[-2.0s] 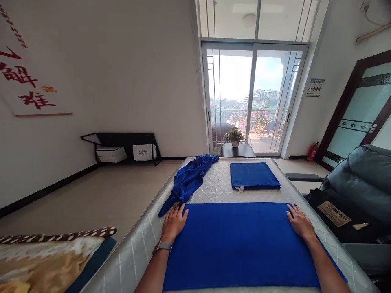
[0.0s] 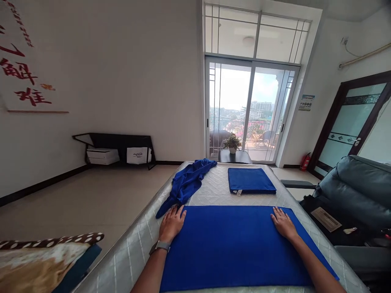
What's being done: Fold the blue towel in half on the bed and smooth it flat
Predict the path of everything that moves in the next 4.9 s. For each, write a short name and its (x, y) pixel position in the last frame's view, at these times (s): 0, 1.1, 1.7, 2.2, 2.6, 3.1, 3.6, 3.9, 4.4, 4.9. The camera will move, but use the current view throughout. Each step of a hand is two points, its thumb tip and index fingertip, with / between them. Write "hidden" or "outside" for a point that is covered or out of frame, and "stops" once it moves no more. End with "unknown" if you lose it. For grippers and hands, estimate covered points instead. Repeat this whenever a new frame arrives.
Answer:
right hand: (272, 217)/(273, 209) (283, 216)/(284, 209) (230, 216)/(229, 207) (182, 219)/(185, 208) (182, 219)/(186, 208) (201, 216)/(204, 206) (236, 212)/(239, 204) (256, 212)/(258, 204) (281, 213)/(284, 206) (255, 211)/(258, 201)

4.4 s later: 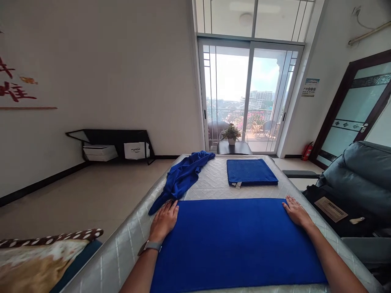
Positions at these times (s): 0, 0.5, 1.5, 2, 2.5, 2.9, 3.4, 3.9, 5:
right hand: (284, 205)/(287, 198) (256, 204)/(259, 194) (205, 232)/(212, 216) (265, 229)/(269, 215) (301, 227)/(300, 218) (242, 221)/(245, 207) (160, 268)/(172, 240) (218, 257)/(224, 234) (310, 249)/(304, 239)

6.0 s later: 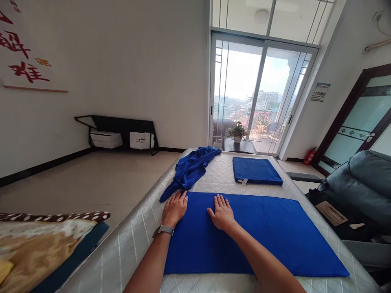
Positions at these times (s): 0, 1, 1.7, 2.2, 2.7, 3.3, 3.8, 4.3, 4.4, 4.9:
right hand: (209, 208)/(216, 196) (290, 207)/(291, 200) (240, 205)/(239, 194) (209, 211)/(212, 199) (270, 206)/(272, 197) (290, 207)/(291, 200) (291, 207)/(292, 200) (221, 208)/(223, 197) (203, 214)/(208, 201) (219, 213)/(224, 201)

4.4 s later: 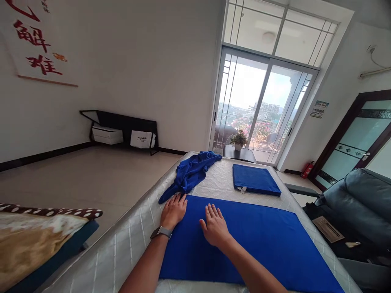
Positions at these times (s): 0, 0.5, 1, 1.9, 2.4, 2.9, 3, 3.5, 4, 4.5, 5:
right hand: (202, 219)/(207, 206) (217, 220)/(223, 208) (277, 218)/(277, 210) (277, 217)/(279, 209) (184, 236)/(194, 218) (250, 243)/(253, 227) (266, 244)/(269, 229) unknown

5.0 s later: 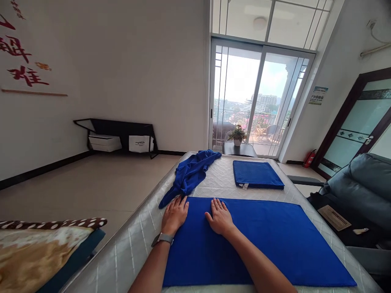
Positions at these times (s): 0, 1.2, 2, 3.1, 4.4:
right hand: (206, 212)/(212, 201) (294, 214)/(292, 206) (206, 216)/(209, 204) (246, 208)/(249, 199) (261, 205)/(261, 196)

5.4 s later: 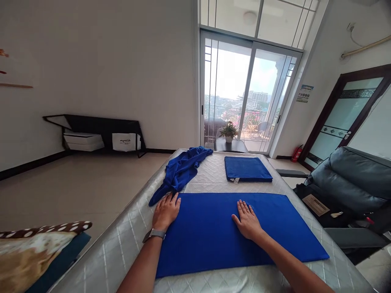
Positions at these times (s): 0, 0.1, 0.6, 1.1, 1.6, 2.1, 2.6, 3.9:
right hand: (233, 215)/(238, 203) (246, 213)/(251, 202) (284, 210)/(286, 206) (244, 201)/(244, 193) (197, 207)/(201, 196) (247, 200)/(248, 192) (279, 201)/(279, 194) (193, 242)/(198, 221)

